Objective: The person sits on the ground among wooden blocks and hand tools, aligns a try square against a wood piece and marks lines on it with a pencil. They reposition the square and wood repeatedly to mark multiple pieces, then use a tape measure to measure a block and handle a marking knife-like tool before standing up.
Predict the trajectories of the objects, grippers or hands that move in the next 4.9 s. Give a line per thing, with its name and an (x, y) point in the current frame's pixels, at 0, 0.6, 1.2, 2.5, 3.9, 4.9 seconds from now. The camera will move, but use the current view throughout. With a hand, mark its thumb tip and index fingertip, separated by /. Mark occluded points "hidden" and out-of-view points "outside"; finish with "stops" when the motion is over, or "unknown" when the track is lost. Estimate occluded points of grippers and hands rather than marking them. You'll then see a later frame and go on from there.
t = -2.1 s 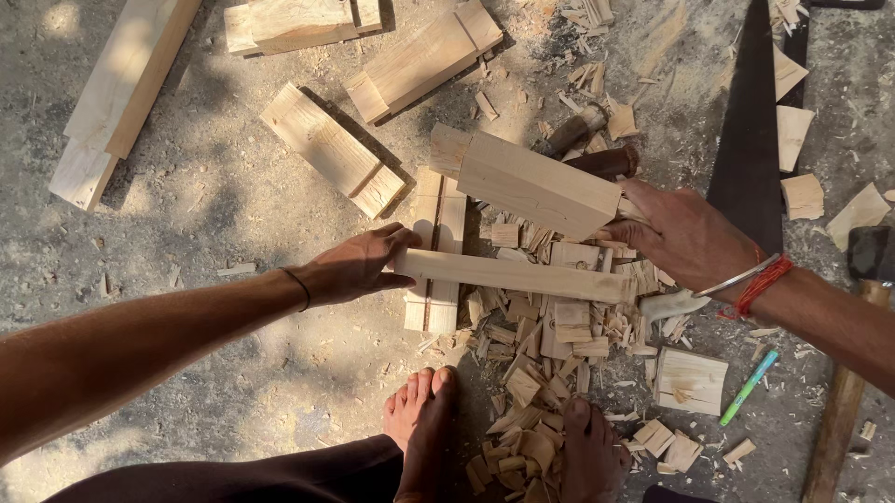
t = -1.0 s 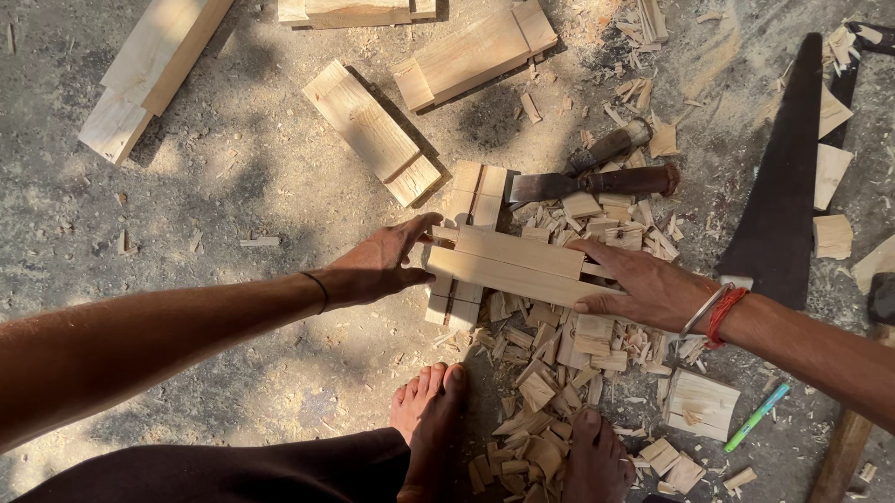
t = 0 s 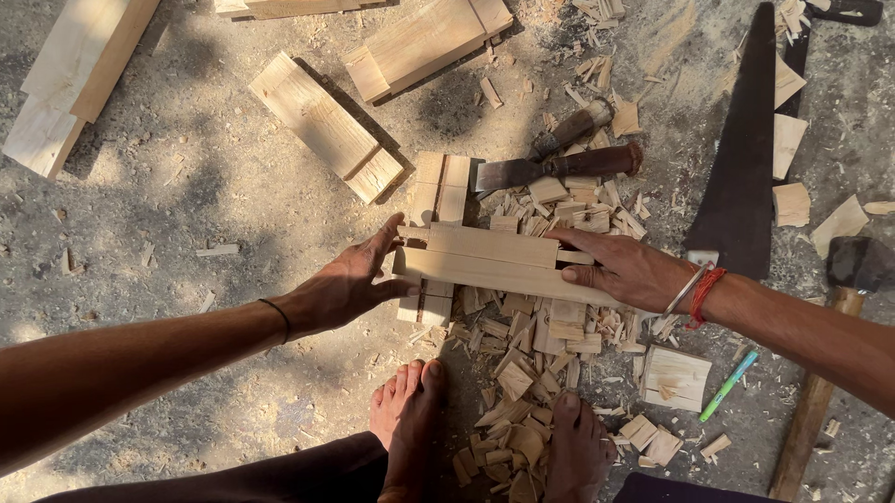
short wooden block with tenons: (492, 246) (493, 246) (490, 246) (513, 264) (489, 251) (513, 266)
long plain wooden piece: (503, 277) (507, 278) (504, 277) (516, 293) (504, 283) (534, 299)
left hand: (411, 285)/(395, 217) (417, 274)/(401, 217) (411, 269)/(396, 223) (427, 303)/(430, 247) (405, 259)/(401, 200) (457, 312)/(481, 251)
right hand: (565, 275)/(547, 235) (572, 267)/(553, 237) (567, 277)/(555, 230) (589, 327)/(569, 237) (799, 277)/(797, 275) (760, 168)/(790, 182)

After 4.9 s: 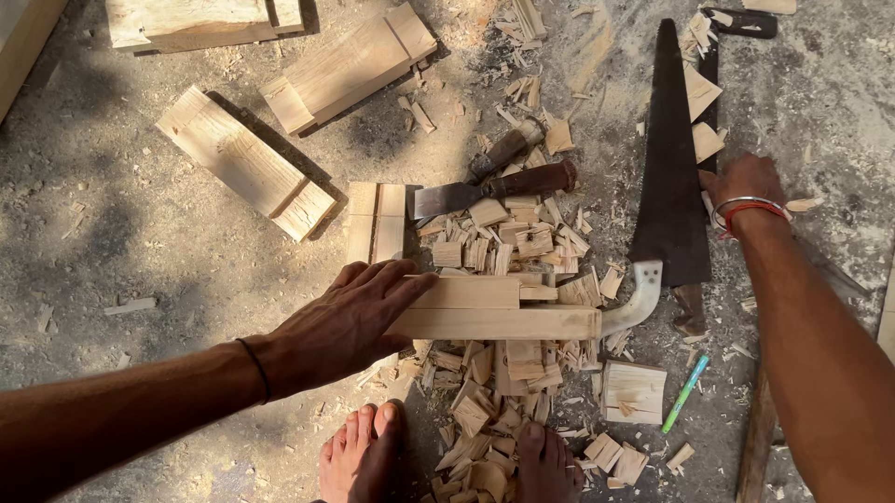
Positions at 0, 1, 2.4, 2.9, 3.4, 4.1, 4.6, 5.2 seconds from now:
short wooden block with tenons: (461, 292) (394, 285) stops
black metal try square: (708, 95) (878, 36) (504, 281) (494, 328) (493, 337) (497, 349) (498, 338) (494, 342)
green and blue pencil: (685, 393) (685, 393) (685, 393) (685, 393) (685, 393) (678, 370) (697, 286) (551, 303)
left hand: (407, 347)/(428, 278) (410, 231)/(425, 124) (493, 189)/(508, 161) (480, 250)/(500, 224) (492, 256)/(499, 239) (494, 248)/(504, 235) (506, 248)/(496, 241) (499, 252)/(494, 244)
right hand: (692, 173)/(720, 184) (870, 98)/(835, 140) (508, 333)/(492, 340) (496, 344)/(492, 360) (567, 316)/(578, 351) (671, 348)/(686, 371) (700, 291)/(710, 297) (537, 321)/(530, 266)

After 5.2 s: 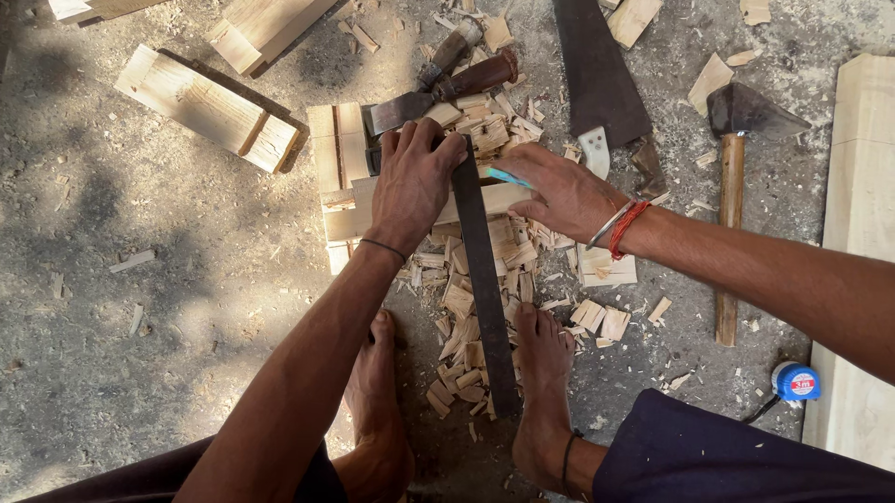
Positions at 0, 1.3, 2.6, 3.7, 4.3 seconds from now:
green and blue pencil: (509, 177) (523, 185) (518, 200) (509, 231) (589, 197)
right hand: (509, 213)/(494, 164) (510, 191)/(499, 166) (509, 209)/(502, 187) (520, 232)/(505, 203) (585, 195)/(574, 186)

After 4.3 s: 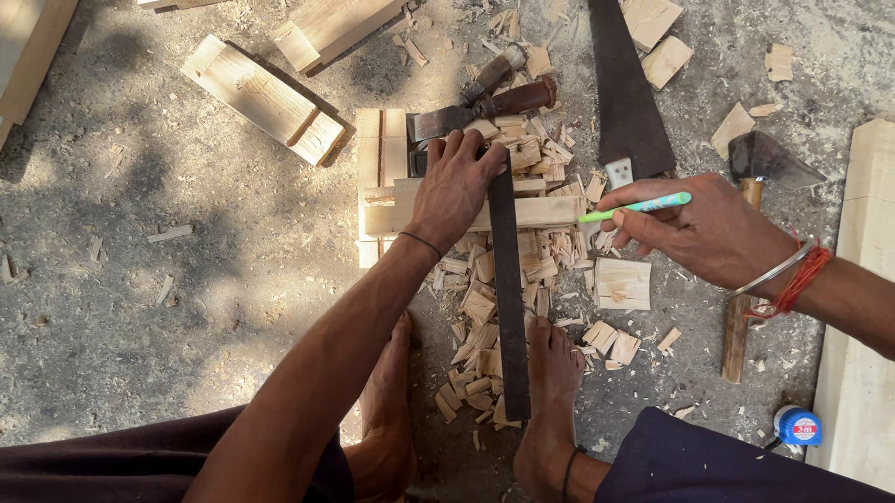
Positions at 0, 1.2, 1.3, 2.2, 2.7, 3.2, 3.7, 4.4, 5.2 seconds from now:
black metal try square: (506, 263) (399, 53) (268, 150) (441, 238) (456, 247) (453, 254) (450, 255) (451, 255) (443, 256)
green and blue pencil: (636, 207) (491, 112) (478, 142) (494, 130) (503, 145) (500, 146) (500, 143) (496, 149) (489, 151)
left hand: (501, 166)/(494, 160) (376, 77)/(386, 83) (396, 115)/(403, 117) (520, 207)/(513, 193) (504, 210)/(492, 217) (486, 215)/(486, 216) (493, 220)/(480, 217) stops
right hand: (613, 217)/(600, 209) (477, 149)/(465, 122) (455, 182)/(447, 139) (498, 146)/(482, 104) (505, 160)/(489, 131) (500, 165)/(486, 132) (501, 166)/(484, 132) (496, 166)/(480, 132) (489, 167)/(476, 137)

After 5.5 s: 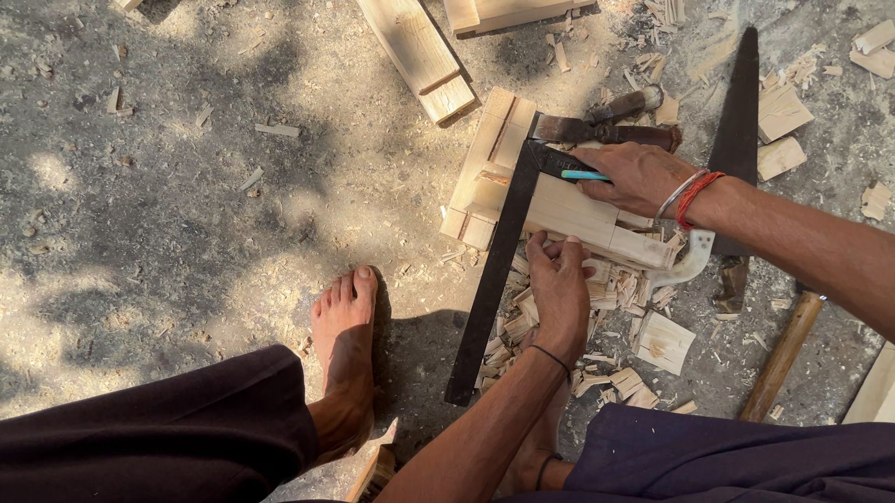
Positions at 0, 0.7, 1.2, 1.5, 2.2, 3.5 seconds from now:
black metal try square: (501, 251) (498, 250) (495, 244) (554, 159) (505, 232) (503, 239)
green and blue pencil: (586, 175) (580, 172) (578, 175) (564, 164) (480, 172) (487, 204)
left hand: (572, 241)/(548, 232) (570, 228)/(560, 218) (568, 180)/(566, 174) (527, 147)/(528, 155) (479, 171)/(488, 162) (490, 193)/(495, 187)

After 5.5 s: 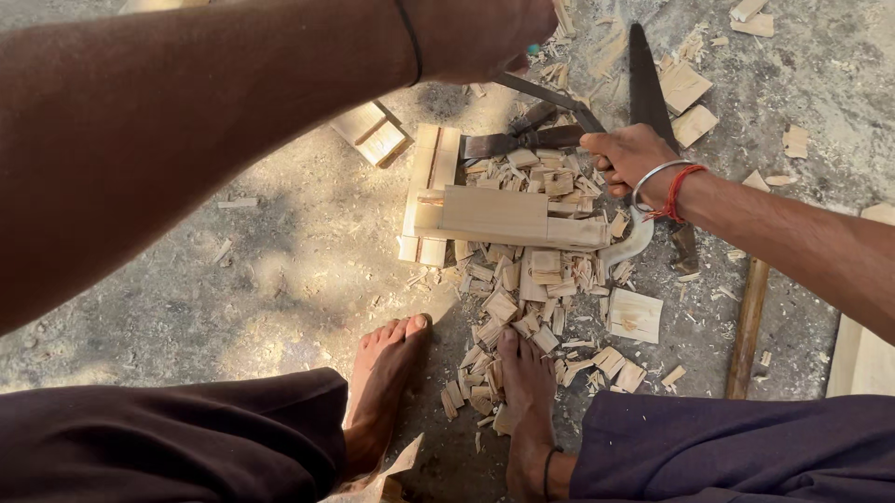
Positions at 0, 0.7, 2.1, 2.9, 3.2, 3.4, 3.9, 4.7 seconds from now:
short wooden block with tenons: (495, 205) (517, 201) (431, 98) (418, 110) stops
long plain wooden piece: (509, 229) (509, 229) (509, 229) (529, 229) (530, 220) (531, 216) (535, 220) (533, 213)
black metal try square: (538, 92) (624, 108) (482, 200) (495, 176) (497, 168) (505, 158) (500, 167) (511, 166)
green and blue pencil: hidden hidden (380, 165) (414, 210) (429, 213) (423, 206) (420, 209) (506, 280)
right hand: (584, 139)/(597, 161) (667, 218)/(669, 240) (499, 288)/(488, 298) (499, 263)/(476, 264) (500, 257)/(482, 276) (496, 255)/(491, 263) (490, 242)/(481, 238) (497, 252)/(491, 252)

